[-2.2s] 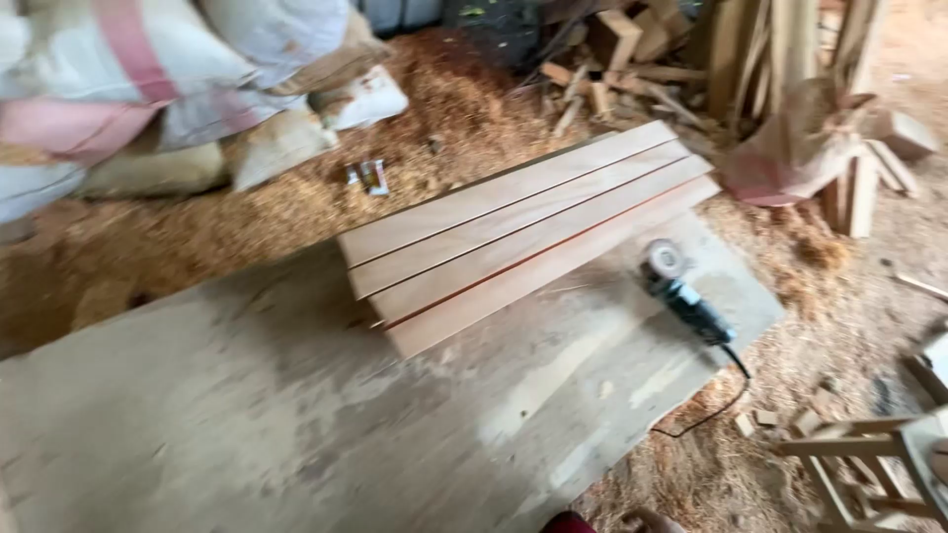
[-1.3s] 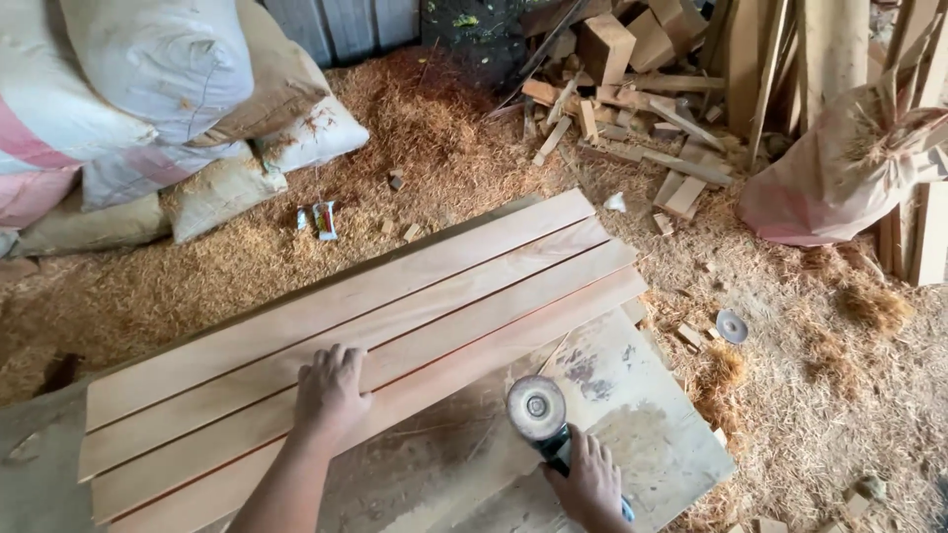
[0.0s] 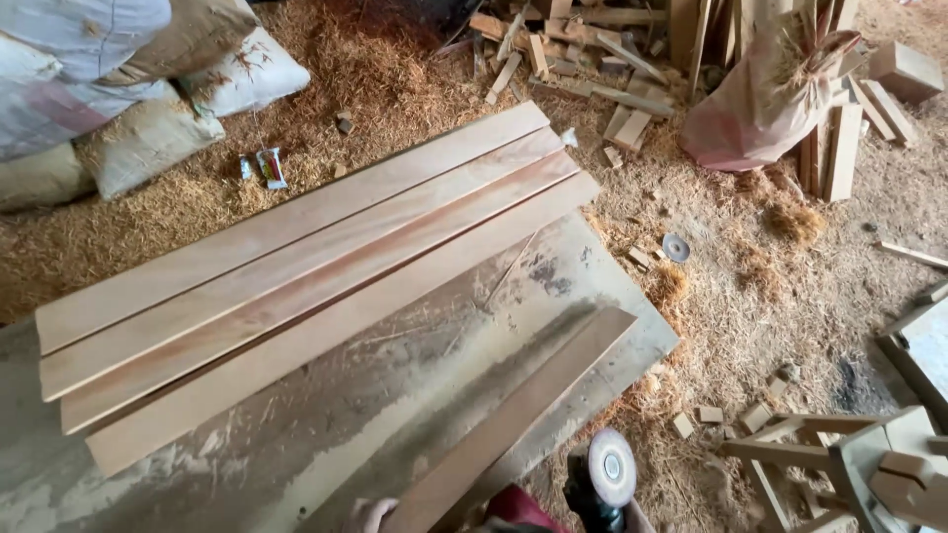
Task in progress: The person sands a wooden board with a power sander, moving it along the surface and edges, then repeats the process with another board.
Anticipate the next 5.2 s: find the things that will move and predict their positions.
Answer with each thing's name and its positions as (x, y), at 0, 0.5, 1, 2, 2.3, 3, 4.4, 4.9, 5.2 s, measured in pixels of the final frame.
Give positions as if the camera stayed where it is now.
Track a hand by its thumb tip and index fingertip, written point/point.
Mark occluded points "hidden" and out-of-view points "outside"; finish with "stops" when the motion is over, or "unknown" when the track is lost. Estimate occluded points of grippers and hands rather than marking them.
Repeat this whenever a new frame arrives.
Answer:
angle grinder with sanding disc: (562, 459) outside outside outside (490, 505) (451, 504) outside outside outside
long wooden board: (467, 459) (429, 518) outside outside (416, 493) (459, 432) (500, 404) stops
left hand: (390, 519)/(392, 508) outside/(412, 519) outside outside outside outside outside outside outside

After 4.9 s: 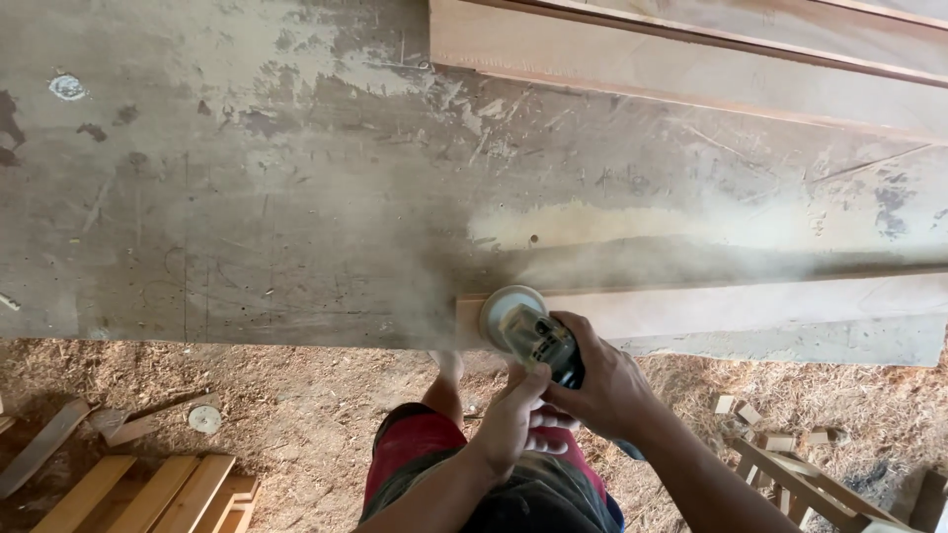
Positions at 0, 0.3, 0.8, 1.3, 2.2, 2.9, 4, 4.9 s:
angle grinder with sanding disc: (560, 363) (620, 369) (522, 360) (599, 381) (586, 373) (653, 391) (787, 407) (562, 380)
long wooden board: (733, 306) (733, 306) (733, 306) (733, 306) (733, 306) (733, 306) (753, 328) (607, 321)
left hand: (536, 360)/(564, 383) (594, 352)/(607, 379) (498, 357)/(527, 384) (562, 354)/(580, 380) (557, 365)/(578, 391) (628, 381)/(631, 407) (572, 365)/(560, 316) (373, 357)/(373, 285)
right hand: (534, 385)/(557, 320) (589, 374)/(616, 321) (498, 373)/(526, 311) (569, 382)/(594, 328) (567, 390)/(589, 328) (637, 399)/(656, 349) (781, 375)/(809, 364) (536, 400)/(579, 347)

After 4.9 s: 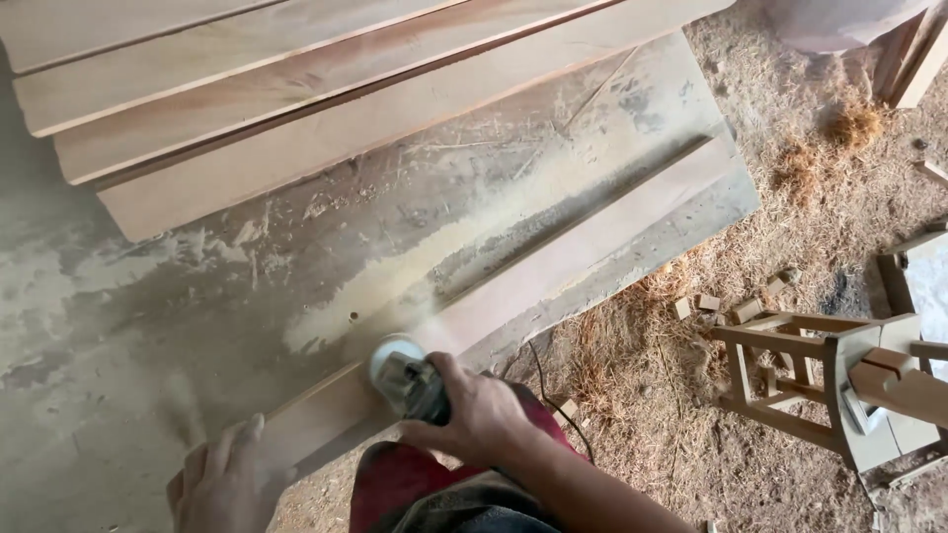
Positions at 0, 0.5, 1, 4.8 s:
angle grinder with sanding disc: (430, 397) (578, 325) (659, 286) (725, 237)
long wooden board: (481, 308) (481, 326) (472, 333) hidden
left hand: (293, 473)/(253, 414) (269, 456)/(227, 434) (271, 449)/(238, 423) unknown
right hand: (407, 431)/(436, 358) (551, 328)/(576, 287) (635, 267)/(656, 236) (705, 222)/(718, 197)

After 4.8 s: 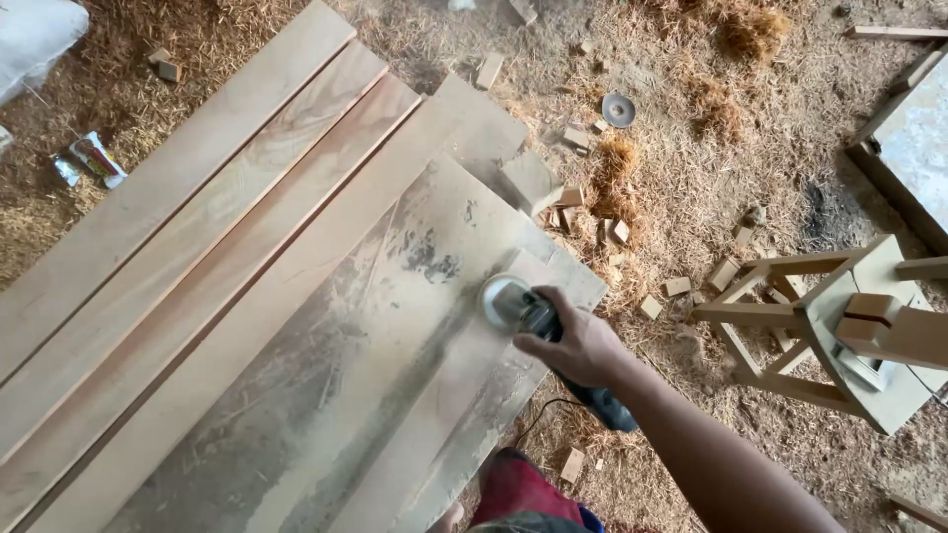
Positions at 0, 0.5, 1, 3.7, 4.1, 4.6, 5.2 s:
angle grinder with sanding disc: (555, 338) (560, 337) (502, 403) outside outside outside outside
long wooden board: hidden hidden hidden (399, 464) (362, 523) (319, 524) (297, 527)
right hand: (521, 338)/(537, 286) (525, 334)/(544, 285) (466, 419)/(485, 351) outside/(533, 494) outside outside outside

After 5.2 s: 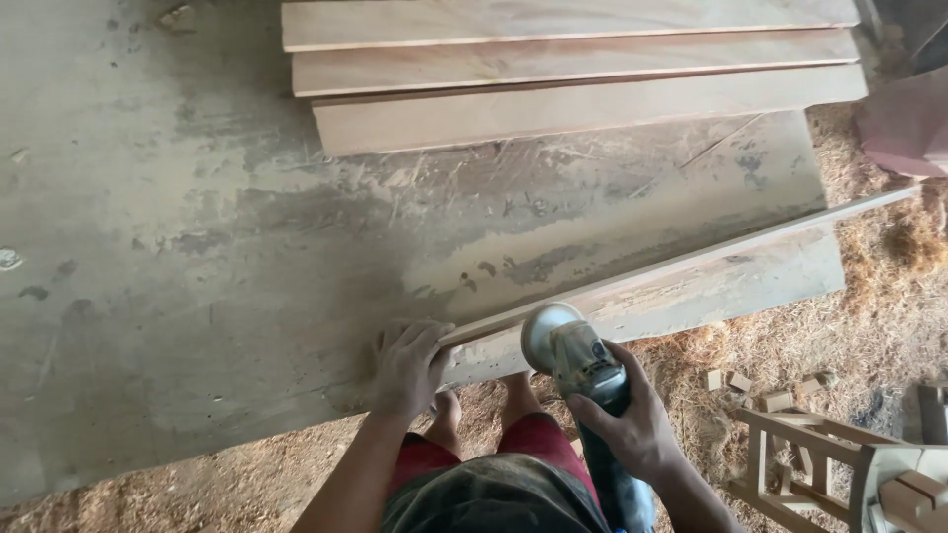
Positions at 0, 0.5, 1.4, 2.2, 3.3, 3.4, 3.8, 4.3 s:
angle grinder with sanding disc: (597, 403) (523, 378) (540, 376) (723, 342) (756, 387) (744, 396) (734, 424) (676, 389)
long wooden board: (667, 269) (667, 265) (677, 259) (647, 283) (655, 276) (662, 276) (617, 288) (538, 316)
left hand: (449, 350)/(448, 329) (452, 347)/(450, 332) (449, 348)/(451, 329) (428, 356)/(427, 332) (445, 344)/(441, 319) (462, 336)/(462, 311) (547, 320)/(543, 299) (396, 360)/(397, 335)
right hand: (572, 400)/(603, 344) (489, 389)/(525, 323) (506, 389)/(540, 328) (703, 320)/(726, 298) (759, 367)/(766, 350) (740, 382)/(754, 362) (728, 411)/(748, 385) (653, 378)/(684, 340)

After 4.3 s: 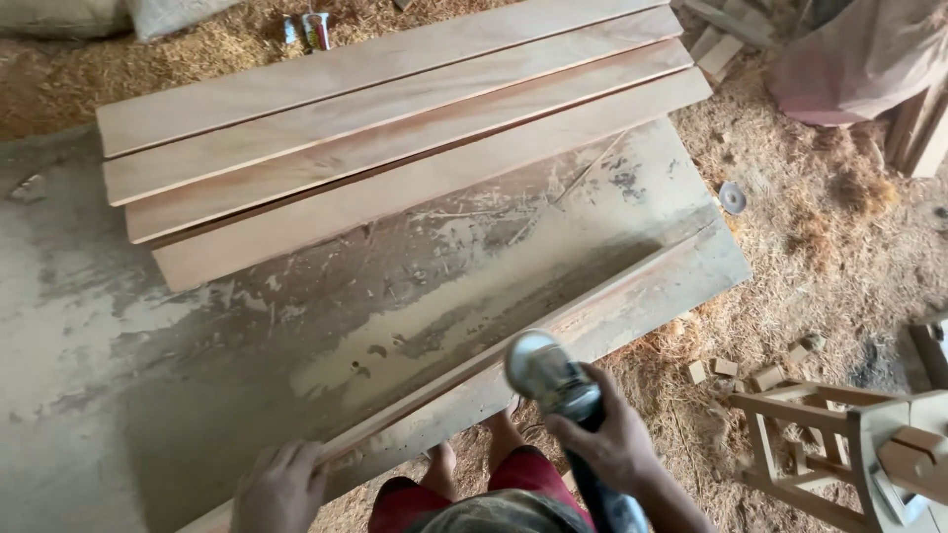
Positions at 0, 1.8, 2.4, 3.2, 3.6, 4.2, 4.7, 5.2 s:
angle grinder with sanding disc: (581, 419) (735, 347) (592, 424) (617, 458) (620, 452) (631, 435) (607, 410) (519, 423)
long wooden board: (459, 373) hidden (443, 371) (425, 365) (407, 352) (524, 319) (585, 293) (592, 280)
right hand: (549, 418)/(584, 364) (725, 315)/(749, 303) (568, 436)/(584, 372) (594, 460)/(624, 409) (598, 456)/(626, 405) (612, 441)/(632, 390) (583, 405)/(609, 352) (485, 431)/(516, 359)

